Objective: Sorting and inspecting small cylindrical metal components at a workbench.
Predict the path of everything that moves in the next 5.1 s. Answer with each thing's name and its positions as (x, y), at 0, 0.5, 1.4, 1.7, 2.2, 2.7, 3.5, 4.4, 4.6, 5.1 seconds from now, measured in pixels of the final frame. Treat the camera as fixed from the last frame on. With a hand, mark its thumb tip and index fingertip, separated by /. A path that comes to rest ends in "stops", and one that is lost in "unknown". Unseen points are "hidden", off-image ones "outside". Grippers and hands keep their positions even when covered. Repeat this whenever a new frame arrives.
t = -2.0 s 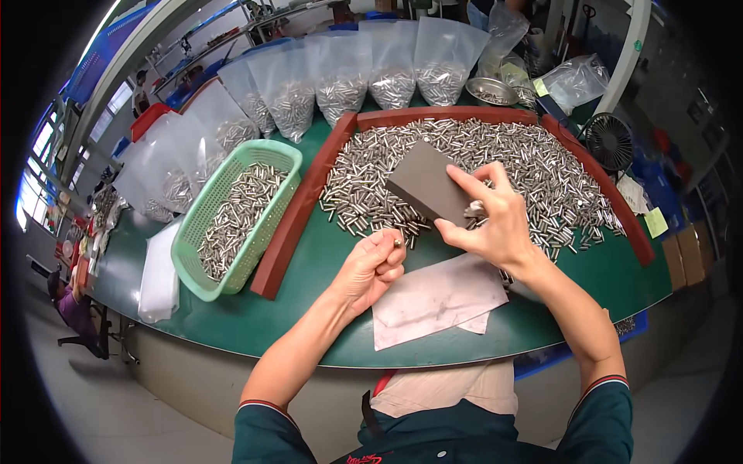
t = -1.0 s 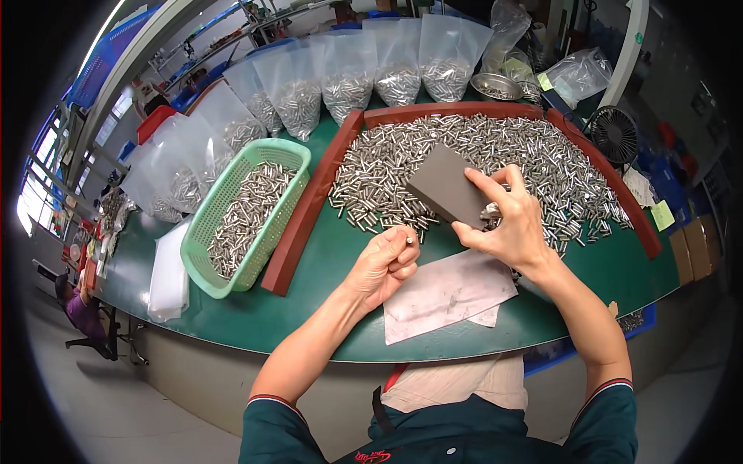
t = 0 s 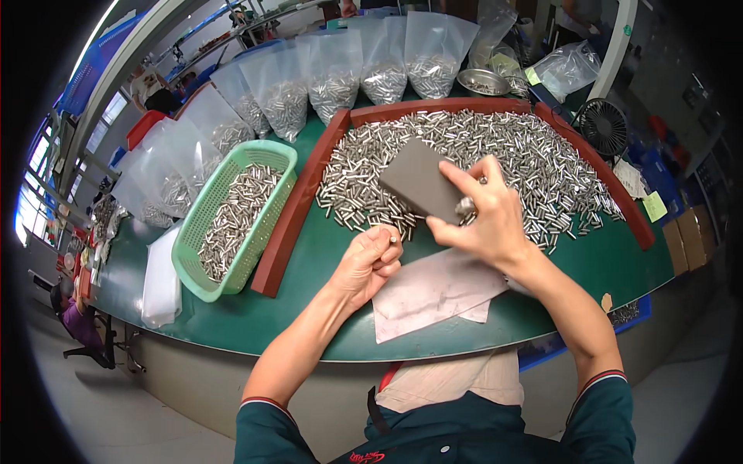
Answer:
gray sanding block: (420, 181) (422, 189) (517, 187) (669, 209) (669, 223) (655, 228) hidden hidden hidden hidden
metal deburring hand tool: (466, 208) (468, 215) (546, 224) hidden hidden hidden (450, 245) (461, 241) stops
small metal cylinder: (394, 239) (398, 241) (365, 244) (374, 239) (383, 242) (391, 243) hidden hidden hidden hidden
small metal cylinder: hidden hidden hidden hidden hidden hidden hidden (390, 252) (366, 248) (384, 233)
left hand: (387, 230)/(396, 237) (387, 232)/(395, 246) (361, 233)/(365, 246) (369, 231)/(372, 240) (374, 235)/(378, 241) (381, 238)/(384, 241) (338, 209)/(344, 228) (384, 254)/(383, 249) (386, 245)/(385, 245) (374, 232)/(380, 229)
right hand: (429, 239)/(431, 184) (433, 236)/(443, 182) (520, 229)/(539, 181) (661, 229)/(679, 216) (659, 236)/(676, 235) (651, 240)/(664, 230) (442, 219)/(437, 253) (458, 214)/(446, 252) stops

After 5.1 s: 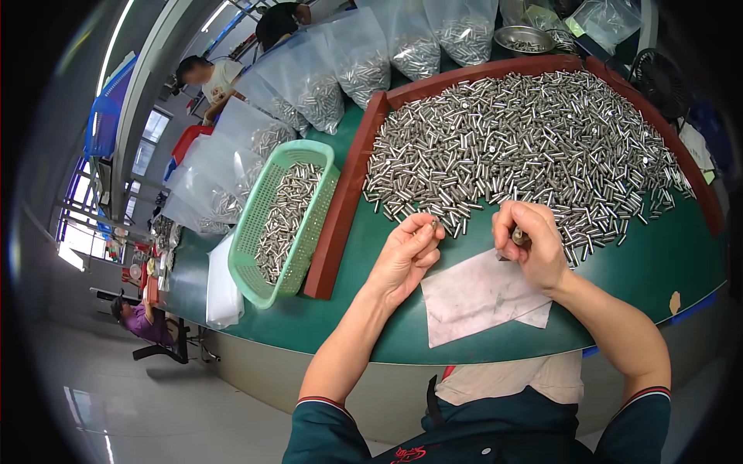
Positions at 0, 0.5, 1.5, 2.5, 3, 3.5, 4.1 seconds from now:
small metal cylinder: hidden hidden (430, 228) (424, 234) (425, 239) (415, 223) hidden
left hand: (424, 225)/(430, 221) (423, 222)/(435, 219) (419, 240)/(419, 226) (423, 232)/(434, 219) (421, 228)/(434, 225) (403, 221)/(407, 209) (331, 205)/(322, 195)

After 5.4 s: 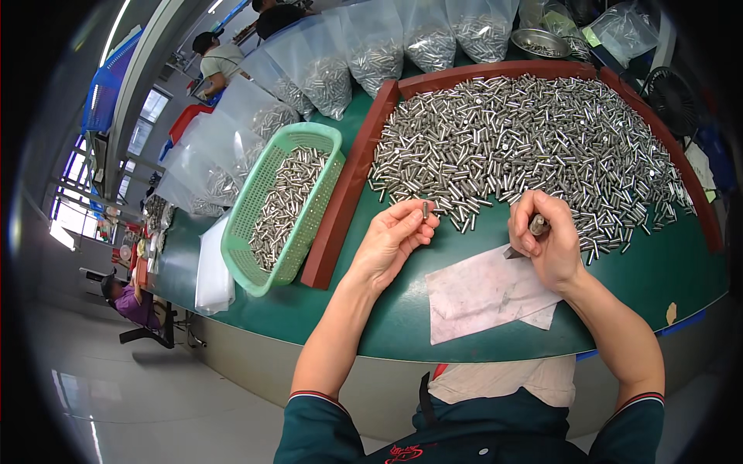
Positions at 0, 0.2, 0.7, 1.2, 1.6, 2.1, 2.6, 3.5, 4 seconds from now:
metal deburring hand tool: hidden hidden (537, 226) (534, 229) (531, 232) (523, 257) (519, 259) stops
small metal cylinder: (425, 210) (423, 209) (388, 198) hidden hidden hidden hidden hidden hidden
small metal cylinder: hidden hidden hidden hidden (413, 213) (481, 270) hidden hidden hidden
left hand: (417, 211)/(429, 207) (416, 208)/(430, 207) (384, 194)/(398, 202) (408, 218)/(407, 205) (424, 222)/(419, 220) (470, 275)/(464, 271) unknown

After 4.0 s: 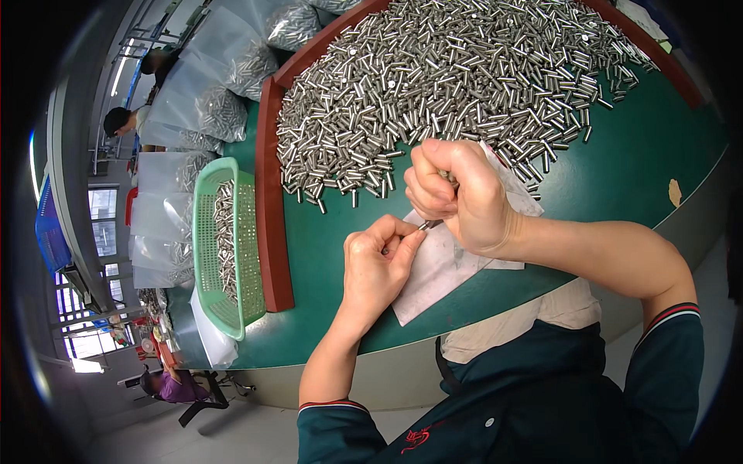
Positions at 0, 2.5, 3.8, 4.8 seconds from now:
gray sanding block: hidden hidden (336, 240) (321, 237)
metal deburring hand tool: (439, 208) hidden (431, 238) (409, 237)

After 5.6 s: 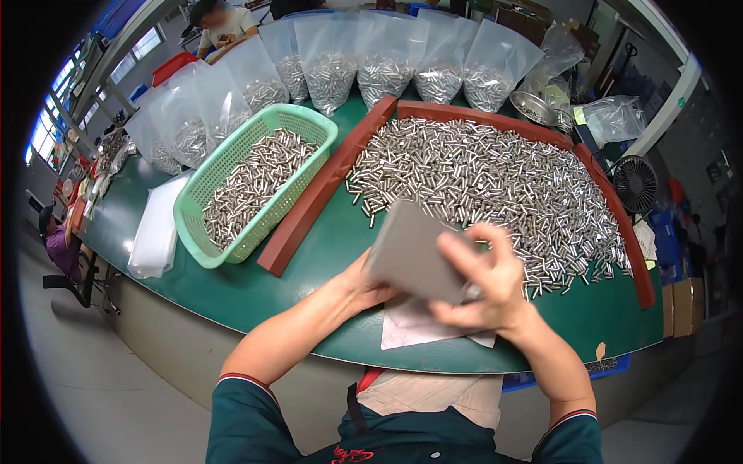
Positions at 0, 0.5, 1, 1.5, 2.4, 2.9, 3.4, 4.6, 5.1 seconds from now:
gray sanding block: (418, 253) (406, 265) (417, 249) (434, 228) (443, 221) (415, 244) (401, 266) (409, 263) (470, 200)
metal deburring hand tool: (471, 291) (455, 302) (463, 290) (480, 275) (482, 265) (461, 289) (450, 307) (456, 302) (503, 251)
left hand: (415, 233)/(429, 235) (421, 251)/(437, 243) (429, 240)/(439, 237) (424, 244)/(435, 236) (413, 227)/(426, 232) (423, 236)/(431, 232) (422, 239)/(447, 231) (421, 230)/(437, 230) (407, 232)/(413, 242)
right hand: (440, 293)/(442, 238) (430, 304)/(426, 255) (437, 292)/(439, 238) (445, 267)/(461, 217) (451, 263)/(467, 209) (431, 285)/(438, 235) (420, 305)/(421, 257) (429, 302)/(429, 251) (472, 243)/(494, 192)

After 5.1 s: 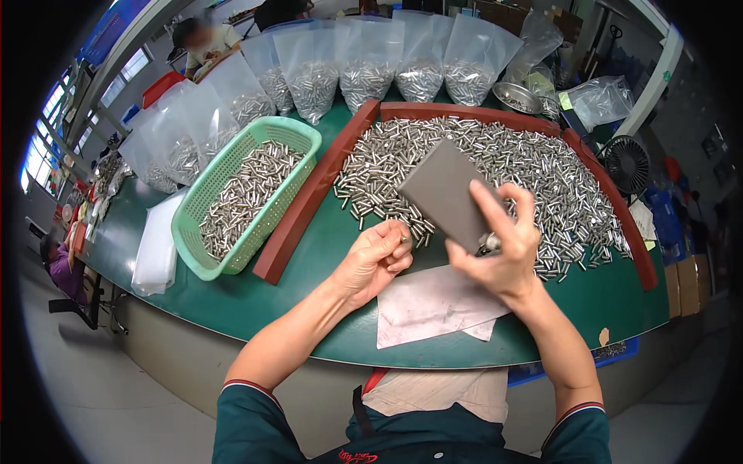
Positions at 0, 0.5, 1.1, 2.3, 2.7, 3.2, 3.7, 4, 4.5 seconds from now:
gray sanding block: (450, 195) (425, 206) (599, 192) hidden hidden hidden hidden hidden hidden
metal deburring hand tool: (490, 244) (467, 248) (616, 246) (688, 271) (474, 260) (464, 277) (479, 262) stops
small metal cylinder: (404, 237) (401, 237) (398, 230) (369, 202) hidden hidden hidden hidden hidden
small metal cylinder: hidden hidden hidden hidden hidden (363, 227) (379, 229) stops
left hand: (394, 232)/(400, 241) (390, 233)/(398, 238) (387, 222)/(388, 236) (363, 197)/(371, 219) (357, 213)/(346, 217) (353, 228)/(355, 222) (378, 230)/(380, 230) (380, 229)/(385, 230) (377, 224)/(386, 227)
right hand: (459, 237)/(475, 185) (437, 252)/(451, 195) (593, 233)/(619, 193) (675, 248)/(674, 240) (479, 223)/(477, 262) (470, 241)/(472, 275) stops

